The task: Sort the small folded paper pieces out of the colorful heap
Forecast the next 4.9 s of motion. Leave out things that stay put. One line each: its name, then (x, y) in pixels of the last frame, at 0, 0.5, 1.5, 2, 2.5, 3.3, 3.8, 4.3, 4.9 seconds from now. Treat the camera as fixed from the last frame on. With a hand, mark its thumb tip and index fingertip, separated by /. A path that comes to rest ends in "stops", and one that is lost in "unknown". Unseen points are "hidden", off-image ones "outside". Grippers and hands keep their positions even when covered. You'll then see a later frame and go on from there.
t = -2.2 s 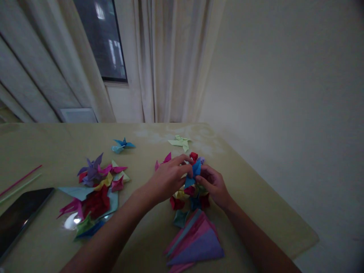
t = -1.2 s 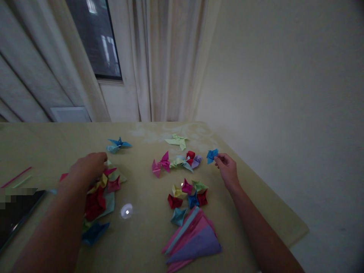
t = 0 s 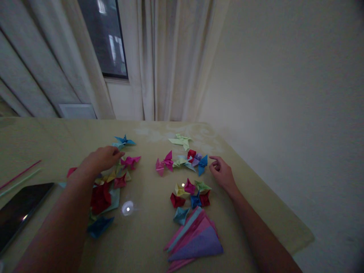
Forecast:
magenta origami butterfly: (130, 162) (135, 161) (198, 166) (185, 153) stops
purple origami flower: (94, 170) (94, 170) (94, 170) (144, 169) (187, 169) (191, 169) (193, 156) stops
purple origami butterfly: (119, 155) (119, 155) (119, 155) (119, 155) (119, 155) (119, 155) (127, 157) (132, 153) (189, 172)
left hand: (123, 153)/(118, 159) (133, 163)/(134, 159) (164, 154)/(161, 156) (118, 162)/(117, 160) (190, 173)/(186, 168) (195, 164)/(189, 172) (128, 155)/(127, 154) (130, 151)/(134, 150) (185, 170)/(188, 169)
right hand: (210, 165)/(209, 158) (212, 163)/(211, 156) (202, 165)/(200, 166) (198, 163)/(197, 159) (189, 180)/(192, 172) (199, 175)/(197, 174) (201, 161)/(201, 155) (197, 165)/(197, 163) (192, 177)/(194, 177)

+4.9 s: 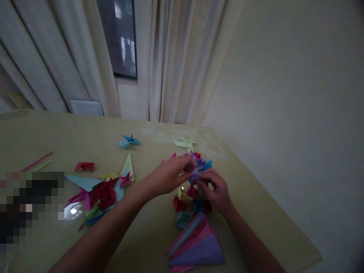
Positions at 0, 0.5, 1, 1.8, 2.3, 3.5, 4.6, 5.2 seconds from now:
purple origami butterfly: (195, 177) (192, 162) (190, 178) stops
light green paper cone: (127, 168) (130, 166) (160, 147) outside (206, 249) (206, 243) (205, 250) (205, 250)
small pink origami boat: (125, 180) (125, 180) (125, 180) (125, 180) (125, 180) (125, 180) (171, 176) (191, 198)
left hand: (191, 174)/(193, 173) (129, 165)/(127, 161) (161, 147)/(160, 141) (202, 265)/(199, 265) (203, 265)/outside (182, 253)/(187, 235) (171, 177)/(165, 170) (172, 195)/(171, 185)
right hand: (197, 181)/(198, 182) (202, 171)/(201, 161) (208, 167)/(205, 164) (212, 168)/(207, 166) (210, 168)/(206, 166) (207, 170)/(202, 169) (198, 181)/(195, 175) (192, 197)/(187, 193)

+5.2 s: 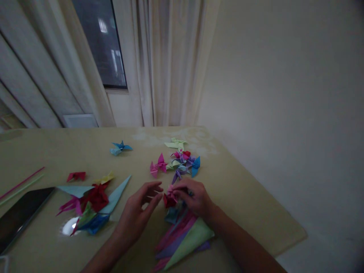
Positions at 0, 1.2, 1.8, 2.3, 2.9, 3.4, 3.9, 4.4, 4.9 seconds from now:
light green paper cone: (192, 240) (192, 240) (192, 240) (192, 240) (192, 240) (192, 240) (192, 240) (192, 240) (196, 231)
small pink origami boat: (171, 191) (175, 189) (176, 189) (176, 194) (177, 200) stops
light blue paper cone: (115, 197) (122, 195) (120, 174) (158, 174) (186, 158) (179, 215) (199, 233) (192, 243) (193, 251)
stack of colored paper cones: (180, 237) (180, 237) (180, 237) (180, 237) (180, 237) (180, 237) (180, 237) (188, 228) (190, 234)
left hand: (158, 192)/(158, 184) (120, 190)/(119, 195) (118, 172)/(119, 172) (155, 204)/(169, 188) (125, 183)/(128, 174) (171, 204)/(180, 186) (193, 243)/(190, 211) (179, 241)/(173, 226) (176, 251)/(177, 234)
right hand: (176, 191)/(172, 188) (179, 182)/(176, 182) (178, 186)/(174, 185) (173, 194)/(170, 191) (195, 168)/(194, 167) (175, 199)/(172, 197) (187, 178)/(187, 179) (185, 182)/(184, 183) (183, 183)/(183, 185)

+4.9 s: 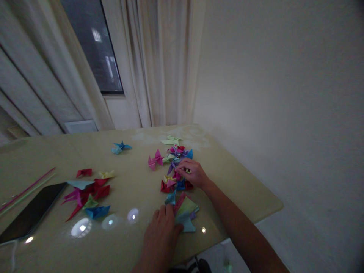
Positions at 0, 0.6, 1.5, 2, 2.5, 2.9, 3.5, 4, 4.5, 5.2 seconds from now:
light blue paper cone: (187, 224) (190, 236) hidden hidden hidden hidden hidden hidden hidden hidden
stack of colored paper cones: (185, 212) (193, 224) (191, 221) (193, 221) (187, 226) (191, 227) (185, 222) (186, 228) (180, 205) (179, 212)
red origami boat: (103, 192) (103, 192) (103, 192) (103, 192) (103, 192) (103, 192) (103, 192) (103, 192) (103, 192) (119, 186)
left hand: (173, 225)/(174, 213) (174, 231)/(183, 218) (176, 228)/(180, 221) (180, 232)/(181, 219) (179, 231)/(182, 225) (174, 230)/(182, 228) (177, 230)/(180, 219) (181, 233)/(184, 228) (170, 208)/(172, 202) (123, 189)/(122, 192)
right hand: (176, 170)/(177, 172) (175, 171)/(176, 173) (175, 171)/(176, 172) (211, 221)/(194, 194) (194, 236)/(185, 198) (197, 230)/(185, 202) (181, 250)/(178, 198) (182, 223)/(187, 223) (185, 196)/(188, 194) (186, 197)/(188, 201)

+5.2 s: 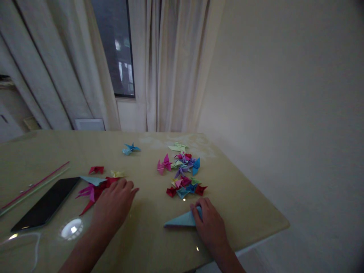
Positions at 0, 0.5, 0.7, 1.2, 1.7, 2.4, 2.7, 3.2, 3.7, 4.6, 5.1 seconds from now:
red origami boat: (130, 186) (142, 183) (167, 186) (159, 177) (165, 174) stops
yellow origami boat: (117, 174) (117, 174) (117, 174) (118, 173) (120, 172) (140, 176) (147, 178) (149, 183) (153, 191) hidden hidden
blue origami boat: (111, 209) (111, 209) (111, 209) (111, 209) (111, 209) hidden hidden hidden (118, 201) (162, 182) (162, 182)
green origami boat: (103, 200) (103, 200) (103, 200) (103, 200) (103, 200) (103, 200) (103, 200) (103, 200) (123, 193) (153, 183) (156, 183)
dark red origami boat: hidden hidden (100, 190) (100, 190) (100, 190) (100, 190) (100, 190) (100, 190) (100, 190) (100, 190) (120, 185)
left hand: (136, 190)/(132, 192) (143, 184)/(143, 184) (164, 187)/(166, 187) (132, 176)/(129, 169) (116, 180)/(115, 184) (139, 182)/(141, 184) (147, 186)/(149, 186) (150, 188)/(151, 190) (112, 213)/(121, 202) (146, 188)/(153, 178) (121, 184)/(126, 186)
right hand: (193, 204)/(195, 209) (195, 203)/(194, 199) (176, 185)/(176, 178) (162, 177)/(158, 174) (166, 174)/(164, 175) (150, 186)/(150, 177) (150, 191)/(152, 185) (153, 189)/(155, 189) (161, 190)/(162, 190) (165, 182)/(163, 183) (158, 195)/(150, 187)

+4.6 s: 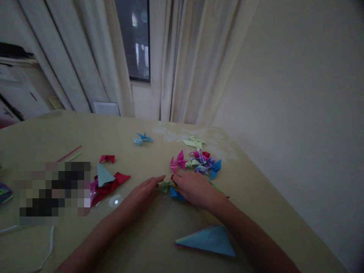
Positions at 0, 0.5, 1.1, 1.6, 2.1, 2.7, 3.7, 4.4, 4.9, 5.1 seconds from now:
dark red origami boat: (104, 190) (126, 188) (151, 186) (169, 180) (185, 166) hidden hidden hidden hidden hidden
pale blue paper cone: (104, 175) (104, 175) (104, 175) (104, 175) (111, 164) (133, 163) (166, 208) outside outside outside
left hand: (156, 188)/(165, 178) (130, 180)/(135, 181) (155, 185)/(157, 183) (143, 176)/(142, 169) (119, 175)/(124, 172) (129, 164)/(127, 159) (167, 195)/(163, 197) (181, 255)/(190, 209) (190, 246)/(178, 240) (194, 246)/(188, 238)
right hand: (178, 185)/(176, 185) (169, 199)/(161, 188) (162, 194)/(161, 185) (174, 179)/(172, 179) (190, 164)/(189, 165) (176, 171)/(173, 166) (165, 216)/(165, 190) (189, 272)/(185, 263) outside (219, 264)/(220, 265)

